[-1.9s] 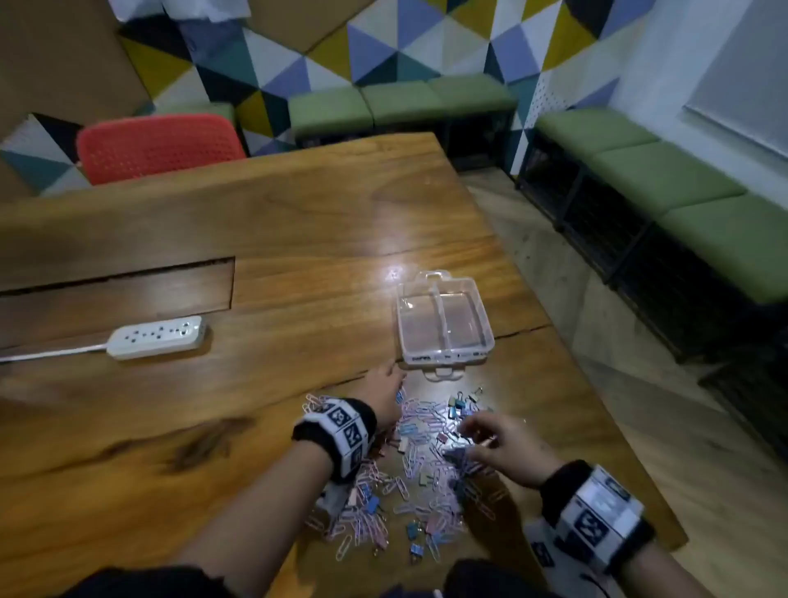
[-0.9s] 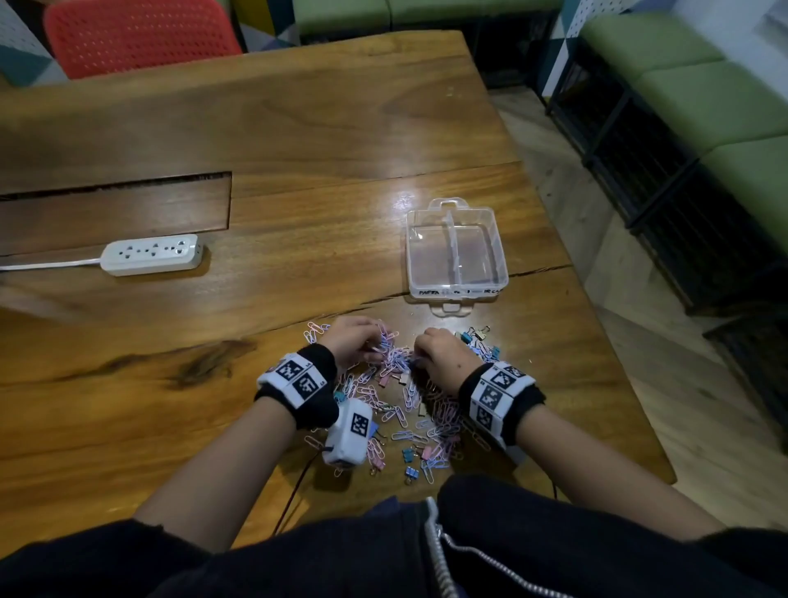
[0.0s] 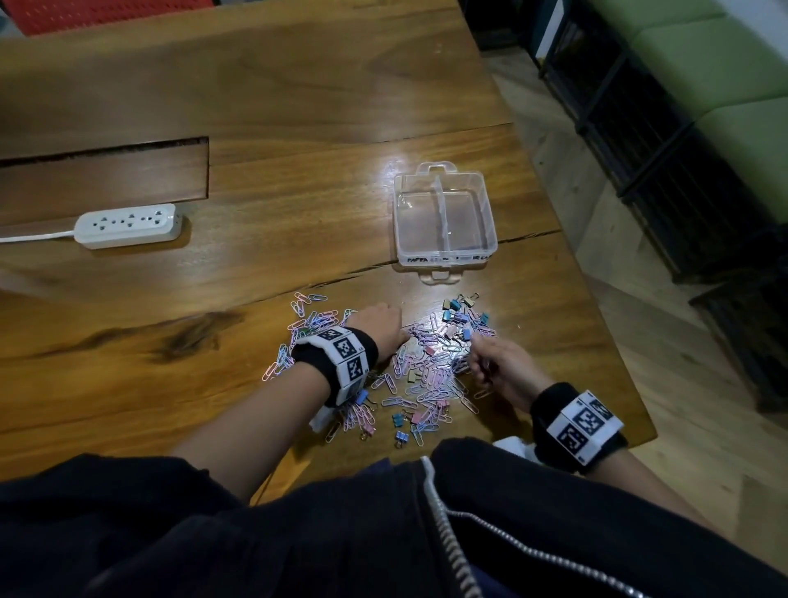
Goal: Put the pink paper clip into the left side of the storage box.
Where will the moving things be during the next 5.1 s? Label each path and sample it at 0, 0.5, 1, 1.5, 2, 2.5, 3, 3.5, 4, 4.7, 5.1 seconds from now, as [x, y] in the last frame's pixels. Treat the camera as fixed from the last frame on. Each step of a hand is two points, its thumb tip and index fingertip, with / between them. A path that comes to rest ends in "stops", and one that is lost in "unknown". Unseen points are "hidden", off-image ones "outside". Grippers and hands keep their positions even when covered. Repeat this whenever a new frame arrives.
bunch of pastel paper clips: [372, 322] [375, 330] [375, 338] [376, 345] [376, 352] [378, 338] [380, 323] [382, 308] [394, 250] [420, 230] [420, 230]
small bunch of paper clips: hidden hidden hidden [487, 363] [481, 357] [475, 352] [503, 362] [464, 249] [413, 206] stops
left hand: [412, 327]/[393, 315] [392, 318]/[389, 322] [415, 360]/[405, 353] [418, 370]/[407, 353] [398, 337]/[389, 341] [413, 301]/[424, 315] [433, 325]/[416, 324] [391, 294]/[393, 300] [399, 221]/[416, 226] [439, 281]/[447, 277] [468, 386]/[456, 313]
right hand: [469, 334]/[472, 356] [426, 380]/[440, 354] [429, 359]/[442, 362] [468, 337]/[469, 351] [431, 376]/[440, 364] [463, 350]/[468, 357] [494, 348]/[501, 353] [445, 237]/[440, 242] [471, 224]/[455, 222] [483, 373]/[501, 320] [462, 385]/[493, 353]

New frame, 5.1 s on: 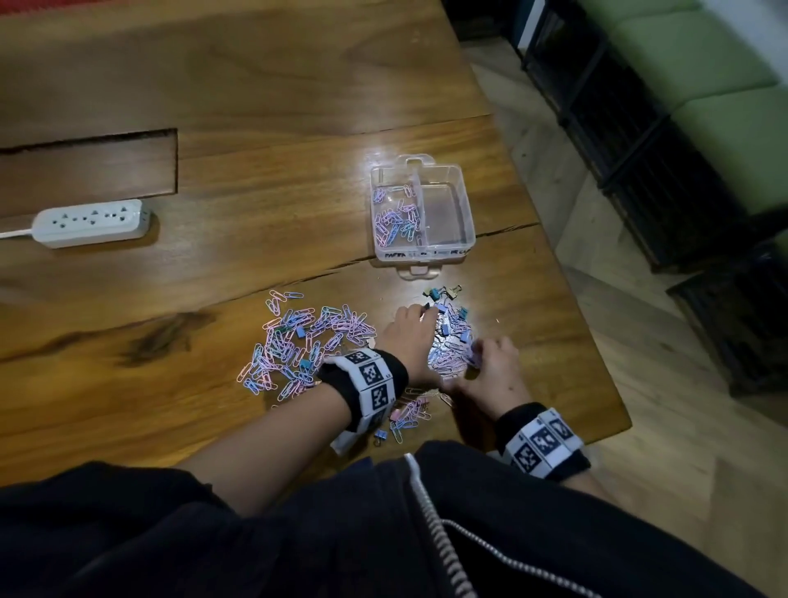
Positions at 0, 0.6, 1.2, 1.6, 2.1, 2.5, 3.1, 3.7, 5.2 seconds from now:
bunch of blue and pink paper clips: hidden hidden [385, 331] [400, 341] [400, 339] [400, 338] [399, 336] hidden hidden
bunch of mostly pink paper clips: hidden [453, 358] [477, 350] [484, 357] [492, 365] [500, 372] hidden hidden hidden
left hand: [446, 381]/[435, 308] [418, 340]/[421, 336] [407, 314]/[395, 322] [413, 326]/[423, 334] [445, 367]/[438, 334] [436, 348]/[431, 347] [413, 320]/[414, 327] [417, 356]/[409, 349] [440, 341]/[433, 355]
right hand: [441, 380]/[472, 347] [457, 361]/[460, 354] [478, 337]/[463, 328] [438, 354]/[448, 349] [455, 353]/[462, 360] [492, 350]/[480, 353] [463, 394]/[473, 385] [485, 350]/[481, 346] [451, 372]/[468, 387]

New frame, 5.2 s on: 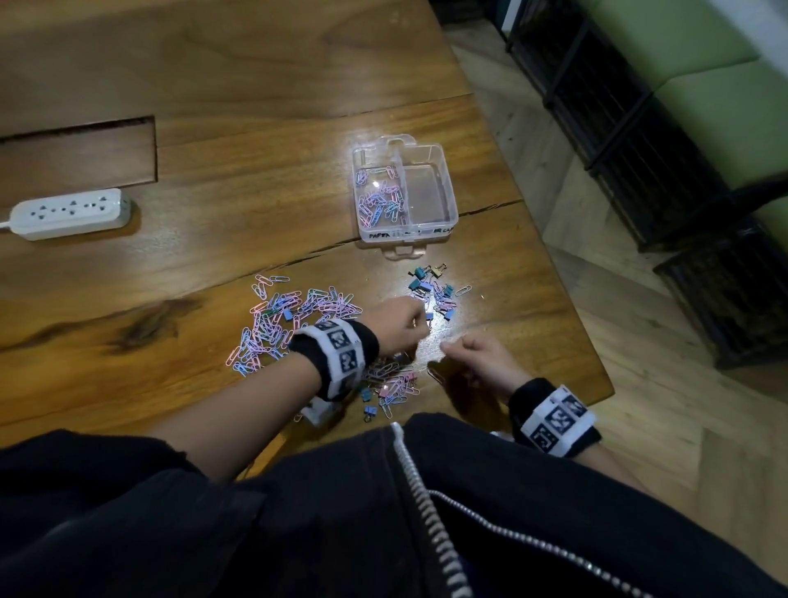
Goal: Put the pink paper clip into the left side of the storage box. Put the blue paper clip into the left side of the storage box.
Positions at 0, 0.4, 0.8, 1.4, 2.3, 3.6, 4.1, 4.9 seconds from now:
bunch of blue and pink paper clips: hidden hidden hidden [372, 300] hidden [394, 294] [381, 202] [377, 199]
bunch of mostly pink paper clips: hidden hidden hidden hidden hidden [478, 290] [456, 282] [374, 185]
left hand: [426, 317]/[420, 332] [399, 324]/[396, 335] [409, 357]/[397, 348] [386, 281]/[381, 289] [421, 289]/[406, 292] [405, 276]/[410, 287] [376, 169]/[392, 191] [330, 265]/[340, 256]
right hand: [438, 346]/[454, 360] [426, 373]/[432, 373] [471, 306]/[461, 305] [458, 294]/[459, 287] [477, 280]/[465, 282] [471, 299]/[467, 295] [441, 261]/[442, 271] [388, 179]/[385, 176]

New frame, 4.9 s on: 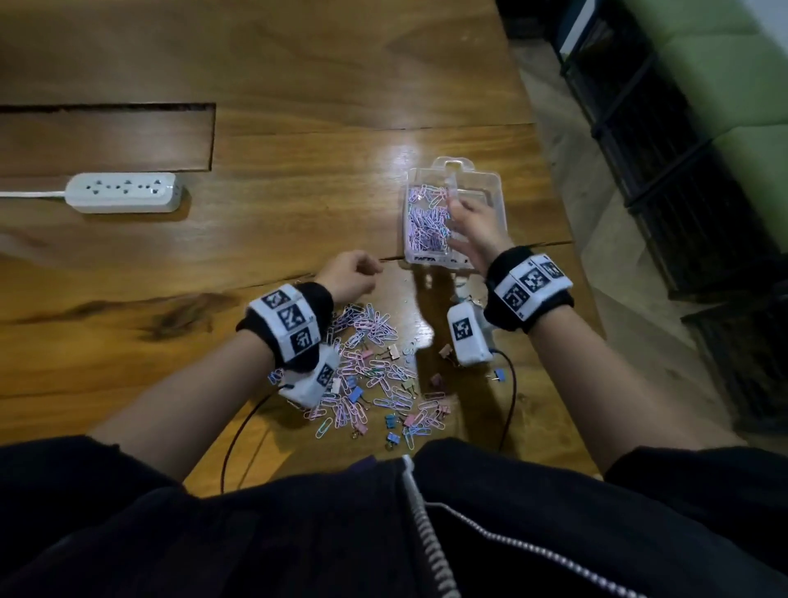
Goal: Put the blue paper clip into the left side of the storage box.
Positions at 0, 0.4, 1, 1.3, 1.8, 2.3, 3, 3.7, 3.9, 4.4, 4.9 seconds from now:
bunch of pastel paper clips: hidden [382, 333] [374, 332] [375, 335] [378, 329] [377, 336] [375, 348] hidden hidden hidden [404, 346]
small bunch of paper clips: hidden hidden hidden hidden hidden hidden [453, 344] [438, 386] [434, 398] [458, 370] [498, 383]
left hand: [374, 283]/[384, 274] [373, 334]/[392, 303] [378, 329]/[373, 322] [375, 329]/[383, 325] [377, 307]/[385, 326] [392, 341]/[389, 330] [402, 317]/[388, 341] [396, 407]/[396, 377] [408, 395]/[407, 375] [409, 360]/[399, 369] [430, 330]/[430, 343]
right hand: [448, 206]/[443, 201] [503, 363]/[500, 347] [439, 364]/[439, 356] [423, 355]/[416, 332] [422, 354]/[424, 351] [420, 354]/[421, 346] [456, 348]/[445, 343] [420, 420]/[431, 392] [433, 395]/[440, 383] [460, 369]/[466, 370] [483, 360]/[480, 372]

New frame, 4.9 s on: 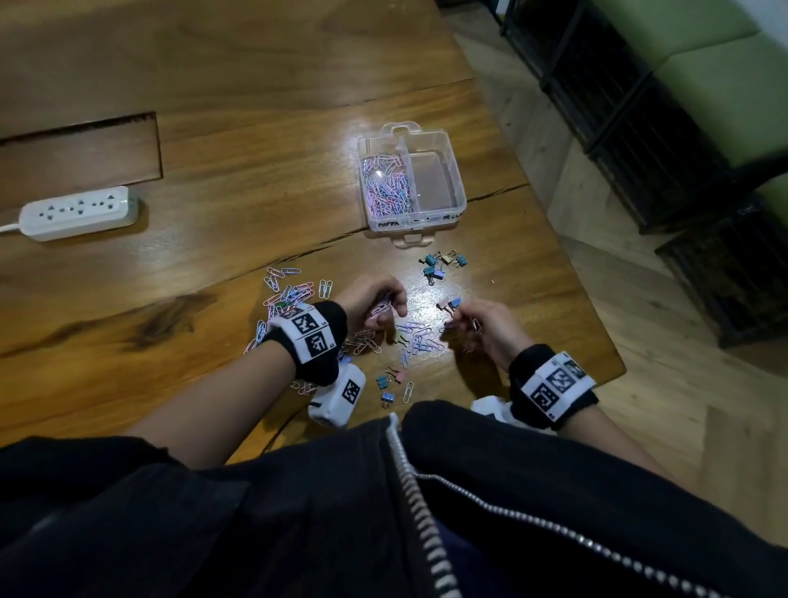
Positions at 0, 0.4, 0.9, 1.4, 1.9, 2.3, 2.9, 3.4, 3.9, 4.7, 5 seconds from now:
bunch of pastel paper clips: [380, 308] [381, 307] [381, 305] [381, 303] hidden hidden hidden hidden hidden hidden [402, 337]
small bunch of paper clips: [475, 325] [469, 324] [461, 322] [453, 321] hidden hidden hidden hidden hidden hidden [444, 339]
left hand: [402, 289]/[403, 299] [424, 339]/[410, 314] [420, 316]/[407, 328] [396, 279]/[395, 293] [409, 304]/[390, 307] [412, 300]/[399, 314] [405, 299]/[409, 318] [413, 331]/[395, 326] [419, 293]/[413, 307] [422, 319]/[400, 329] [425, 353]/[413, 353]
right hand: [458, 308]/[455, 319] [436, 340]/[437, 329] [441, 329]/[442, 326] [451, 320]/[437, 316] [416, 349]/[427, 343] [458, 303]/[464, 303] [411, 289]/[422, 294] [438, 289]/[445, 297] [478, 337]/[465, 346] [449, 342]/[454, 344] [439, 334]/[447, 335]

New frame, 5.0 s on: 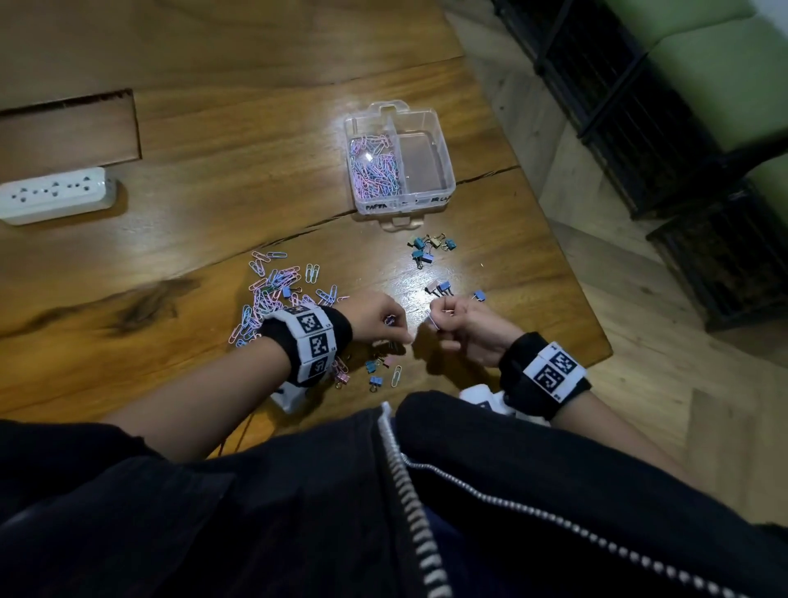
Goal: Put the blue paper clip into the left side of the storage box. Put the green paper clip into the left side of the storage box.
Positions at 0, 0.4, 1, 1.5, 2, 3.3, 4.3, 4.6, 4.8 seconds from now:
bunch of pastel paper clips: [390, 321] hidden hidden hidden [356, 243] [367, 163] stops
small bunch of paper clips: [432, 322] hidden hidden hidden [402, 304] [370, 151] stops
left hand: [414, 337]/[402, 337] [399, 338]/[395, 325] [381, 287]/[367, 288] [367, 328]/[370, 325] [373, 227]/[372, 234] [345, 338]/[348, 290] [353, 305]/[346, 305] [326, 318]/[338, 313] [329, 326]/[314, 325]
right hand: [427, 317]/[435, 317] [398, 342]/[418, 349] [404, 336]/[408, 342] [385, 322]/[389, 318] [404, 300]/[406, 308] [360, 313]/[362, 301] [366, 356]/[385, 333] [361, 345]/[369, 328] [365, 342]/[368, 332]

